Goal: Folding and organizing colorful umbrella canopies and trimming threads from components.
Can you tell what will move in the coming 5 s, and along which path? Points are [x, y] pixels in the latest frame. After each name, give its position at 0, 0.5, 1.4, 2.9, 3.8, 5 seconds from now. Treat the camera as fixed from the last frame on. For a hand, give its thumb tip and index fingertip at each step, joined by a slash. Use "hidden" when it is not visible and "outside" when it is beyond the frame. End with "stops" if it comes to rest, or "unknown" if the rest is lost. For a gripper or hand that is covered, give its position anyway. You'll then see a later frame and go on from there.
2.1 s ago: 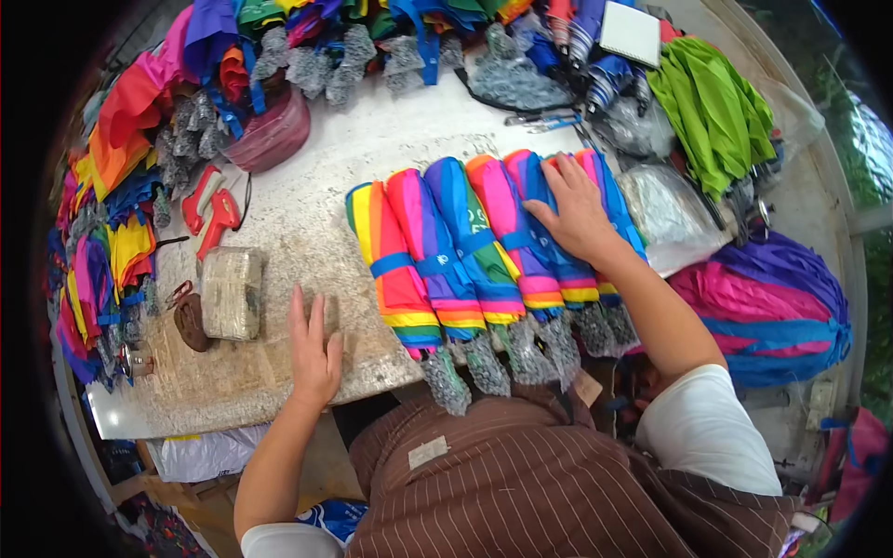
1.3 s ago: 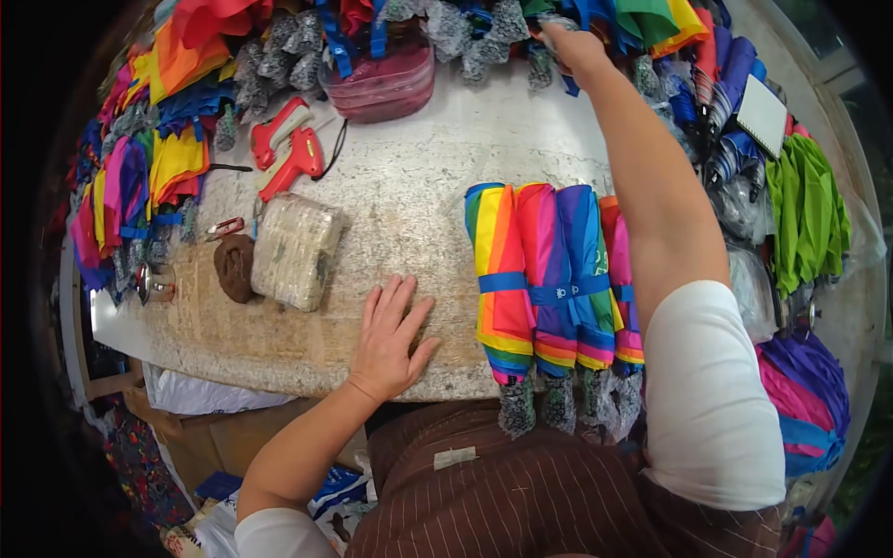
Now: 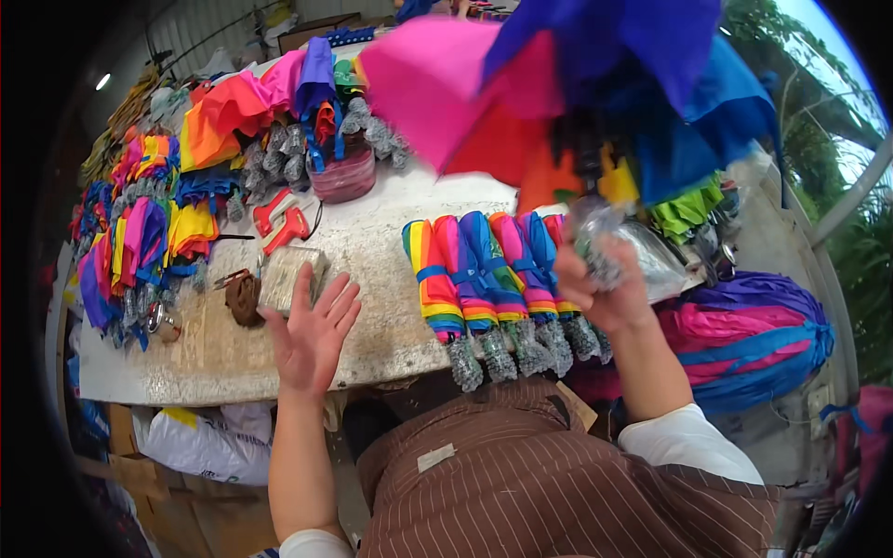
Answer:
rainbow folding umbrella: [579, 105] [300, 305] [461, 283] [481, 313] [501, 286] [444, 312]
left hand: [262, 306]/[315, 264] [271, 333]/[284, 305] [377, 357]/[392, 345] [410, 433]/[395, 416] [378, 333]/[379, 326] [385, 470]/[383, 414]
right hand: [612, 238]/[569, 235] [432, 343]/[398, 367] [471, 381]/[449, 382] [517, 329]/[503, 296] [541, 331]/[531, 333] [502, 331]/[483, 304]

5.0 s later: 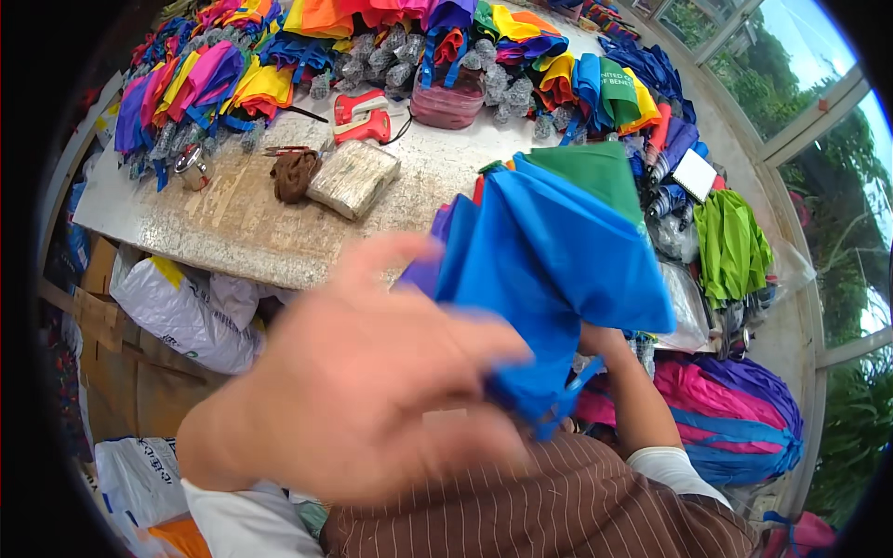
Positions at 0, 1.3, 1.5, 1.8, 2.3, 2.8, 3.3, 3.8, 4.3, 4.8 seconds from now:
rainbow folding umbrella: [551, 265] [555, 268] [541, 263] [543, 276] [498, 288] [505, 303] [558, 267] [584, 261] [410, 252] [393, 258]
left hand: [510, 406]/[499, 340] [453, 253]/[458, 224] [500, 330]/[488, 280] [425, 403]/[420, 381] [488, 383]/[518, 358] [381, 220]/[477, 111] [314, 73]/[386, 49] [343, 231]/[375, 222] [341, 210]/[391, 192] [293, 208]/[359, 172]
right hand: [564, 310]/[555, 279] [558, 309]/[562, 267] [551, 296]/[556, 255] [543, 322]/[549, 283] [530, 281]/[521, 260] [549, 329]/[525, 309] [558, 317]/[538, 303] [544, 339]/[531, 329] [434, 367]/[427, 329] [470, 377]/[453, 353]

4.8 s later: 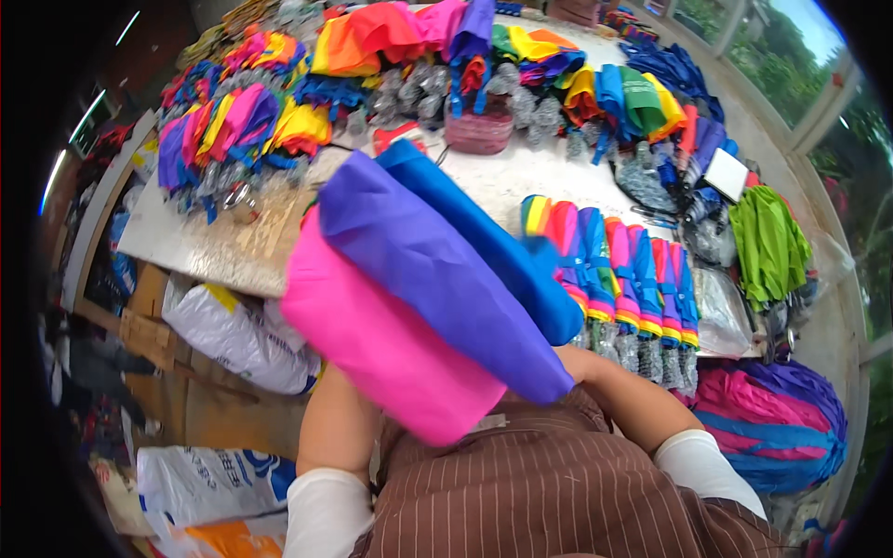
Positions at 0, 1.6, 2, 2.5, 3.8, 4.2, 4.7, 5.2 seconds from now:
rainbow folding umbrella: [430, 286] [466, 409] [473, 412] [464, 421] [485, 403] [486, 398] stops
left hand: [337, 248]/[393, 212] [461, 459]/[455, 429] [458, 476]/[468, 445] [464, 474]/[466, 459] [459, 467]/[477, 449] [463, 466]/[477, 442] stops
right hand: [508, 391]/[492, 370] [507, 402]/[502, 386] [513, 404]/[500, 380] [489, 424]/[483, 410] [584, 409]/[595, 386] [803, 524]/[822, 519] [752, 529]/[753, 546] [587, 373]/[578, 366]

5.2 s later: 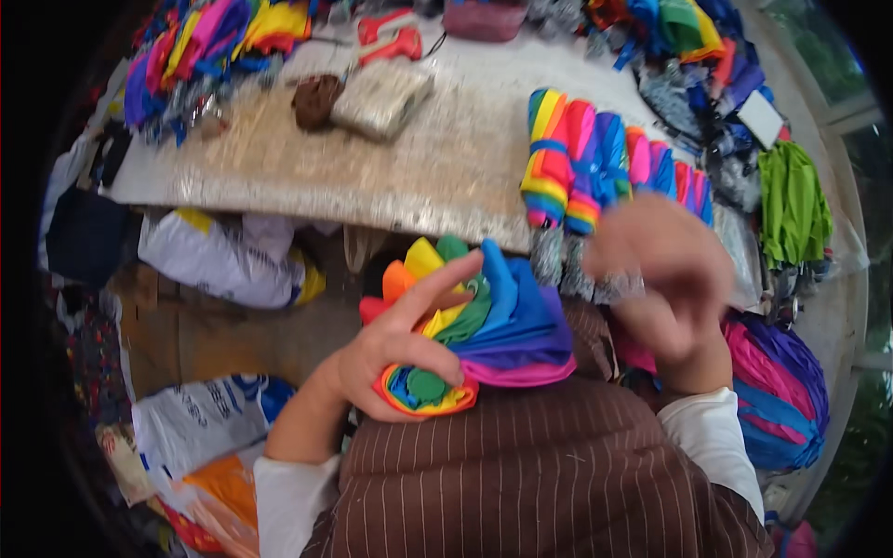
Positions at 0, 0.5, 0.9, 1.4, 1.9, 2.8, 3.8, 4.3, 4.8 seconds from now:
rainbow folding umbrella: [467, 328] [449, 334] [457, 338] [472, 330] [501, 289] [465, 199] [509, 231] [458, 210] [439, 206]
left hand: [439, 410]/[455, 384] [451, 409]/[464, 388] [449, 411]/[468, 390] [451, 402]/[479, 379] [456, 296]/[459, 182] [477, 117]/[450, 21] [474, 78]/outside [409, 173]/[414, 111] [419, 156]/[426, 90]
right hand: [616, 323]/[607, 313] [503, 354]/[487, 357] [472, 344]/[457, 326] [479, 335]/[487, 314] [508, 168]/[462, 124] [502, 274]/[440, 206] [524, 310]/[444, 254] [472, 267]/[462, 210] [504, 297]/[461, 233]

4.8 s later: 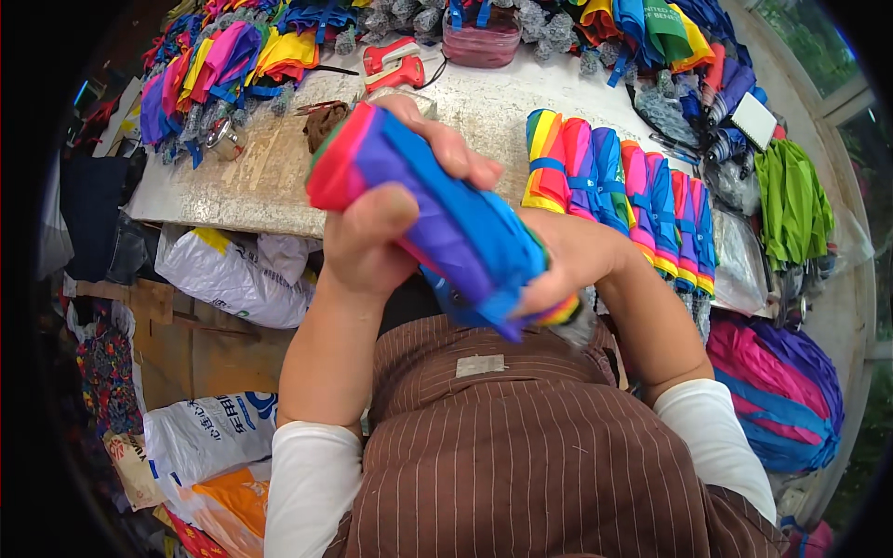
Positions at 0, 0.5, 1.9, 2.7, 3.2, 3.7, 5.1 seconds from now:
rainbow folding umbrella: [440, 223] [412, 165] [438, 150] [504, 185] [513, 191] [516, 179] [521, 196]
tape-wrapped rectangular block: [407, 103] [407, 103] hidden [437, 138] [467, 146] [468, 143] [473, 149]
left hand: [416, 178]/[422, 119] [382, 117]/[353, 76] [382, 69]/[402, 81] [463, 163]/[425, 130] [494, 184]/[460, 144] [486, 188]/[465, 148] [482, 156]/[473, 122]
right hand: [505, 309]/[464, 249] [519, 217]/[499, 226] [456, 210]/[468, 131] [500, 214]/[499, 181] [502, 223]/[503, 193] [512, 211]/[516, 178] [633, 187]/[652, 168]

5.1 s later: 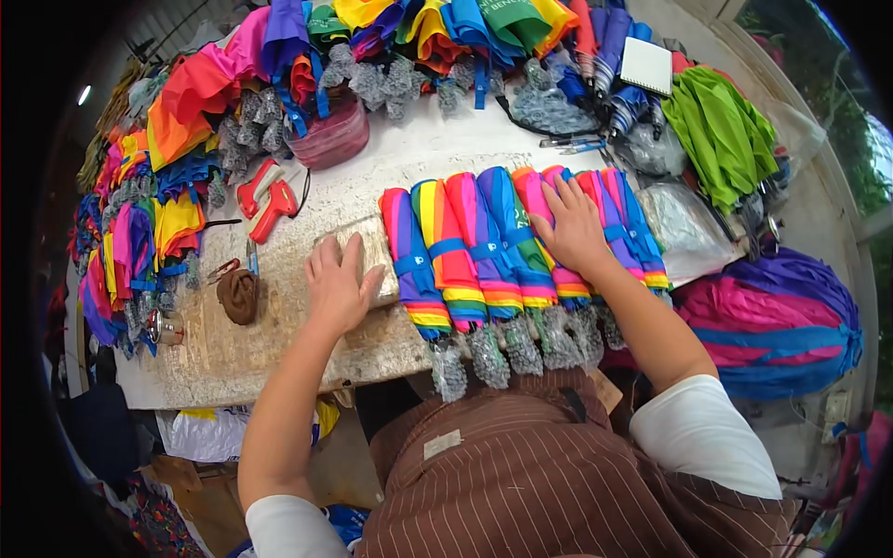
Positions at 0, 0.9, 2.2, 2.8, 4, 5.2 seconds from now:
rainbow folding umbrella: hidden [397, 51] [220, 303] [239, 329] [271, 313] [341, 321]
left hand: [370, 266]/[347, 234] [376, 266]/[351, 229] [231, 379]/[237, 320] [205, 341]/[221, 293] [292, 330]/[275, 309] [288, 420]/[288, 402]
right hand: [535, 216]/[547, 182] [394, 64]/[403, 72] [454, 339]/[409, 350] [360, 300]/[346, 338] [383, 309]/[354, 323] [389, 395]/[359, 355]

